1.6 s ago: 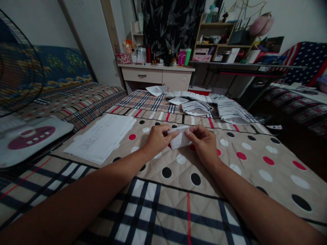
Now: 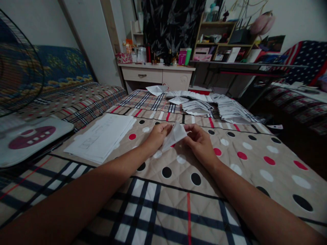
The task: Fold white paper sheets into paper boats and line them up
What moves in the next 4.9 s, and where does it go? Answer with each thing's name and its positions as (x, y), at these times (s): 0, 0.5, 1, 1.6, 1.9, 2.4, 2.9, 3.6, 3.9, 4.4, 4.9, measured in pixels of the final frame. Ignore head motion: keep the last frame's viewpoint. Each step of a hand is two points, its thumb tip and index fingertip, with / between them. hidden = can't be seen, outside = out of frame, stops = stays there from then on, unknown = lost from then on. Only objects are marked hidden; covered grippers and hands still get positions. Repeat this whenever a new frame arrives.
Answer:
white folded paper boat: (175, 135) (176, 140) (178, 133) (177, 134) (177, 136) (180, 140) (179, 143) (179, 145) (181, 144) (184, 142) (185, 147)
left hand: (175, 125)/(175, 132) (182, 133)/(182, 136) (180, 137)/(180, 141) (180, 138)/(177, 123) (174, 133)/(177, 124) (175, 133)/(176, 130) (176, 133)/(179, 133) (178, 135)/(183, 135) (179, 135)/(183, 136) (181, 137)/(184, 138) (181, 144)/(179, 136)
right hand: (181, 135)/(182, 131) (178, 138)/(175, 131) (185, 134)/(182, 132) (183, 132)/(184, 135) (182, 133)/(184, 136) (182, 131)/(184, 136) (180, 133)/(187, 139) (180, 134)/(187, 140) (183, 132)/(186, 140) (187, 128)/(187, 138) (183, 131)/(185, 137)

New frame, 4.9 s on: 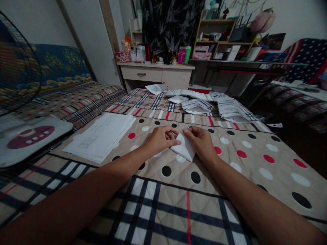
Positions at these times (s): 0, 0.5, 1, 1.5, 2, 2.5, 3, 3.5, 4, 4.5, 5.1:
white folded paper boat: (184, 146) (184, 144) (181, 131) (178, 128) (178, 139) (177, 145) (177, 146) (177, 147) (178, 146) (175, 142) (178, 140)
left hand: (181, 142)/(179, 134) (182, 142)/(177, 135) (177, 132)/(172, 128) (174, 125)/(173, 126) (174, 133)/(174, 131) (174, 140)/(175, 139) (169, 142)/(173, 146) (171, 143)/(173, 148) (175, 148)/(172, 150) (177, 150)/(174, 136) (178, 149)/(171, 142)
right hand: (182, 130)/(185, 136) (185, 130)/(185, 132) (183, 128)/(185, 126) (177, 135)/(182, 129) (182, 134)/(184, 134) (180, 143)/(179, 139) (185, 145)/(180, 145) (187, 147)/(180, 149) (181, 146)/(181, 151) (180, 146)/(179, 143) (178, 146)/(179, 133)

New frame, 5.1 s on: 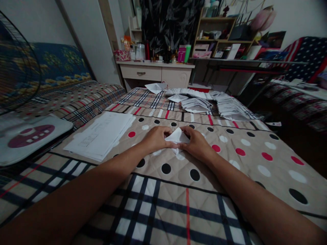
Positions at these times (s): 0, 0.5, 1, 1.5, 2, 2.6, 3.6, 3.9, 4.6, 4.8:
white folded paper boat: (177, 138) (178, 137) (177, 136) (178, 134) (177, 136) (178, 131) stops
left hand: (178, 147)/(171, 140) (181, 142)/(171, 139) (173, 133)/(174, 133) (175, 134)/(174, 132) (176, 132)/(174, 138) (171, 129)/(170, 121) (174, 135)/(176, 128) (173, 136)/(176, 129) stops
right hand: (177, 144)/(179, 131) (175, 140)/(179, 140) (182, 137)/(179, 139) (183, 137)/(183, 139) (178, 134)/(182, 142) (184, 131)/(188, 127) (180, 136)/(180, 129) stops

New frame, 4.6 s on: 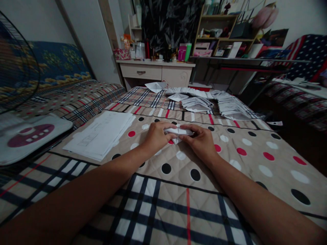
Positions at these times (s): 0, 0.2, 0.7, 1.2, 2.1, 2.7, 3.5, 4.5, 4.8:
white folded paper boat: (177, 132) (178, 132) (177, 132) (176, 130) (177, 133) (182, 127) stops
left hand: (175, 135)/(177, 128) (175, 135)/(177, 130) (175, 134)/(176, 130) (175, 134)/(174, 125) (170, 121)/(173, 123) (177, 134)/(176, 133) (174, 132)/(174, 134) (179, 136)/(177, 130) (179, 136)/(177, 130)
right hand: (180, 135)/(180, 128) (180, 135)/(179, 130) (181, 135)/(180, 132) (182, 132)/(184, 132) (178, 136)/(176, 132) (183, 130)/(182, 129) (181, 131)/(180, 130) (178, 133)/(180, 138) (177, 134)/(179, 138)

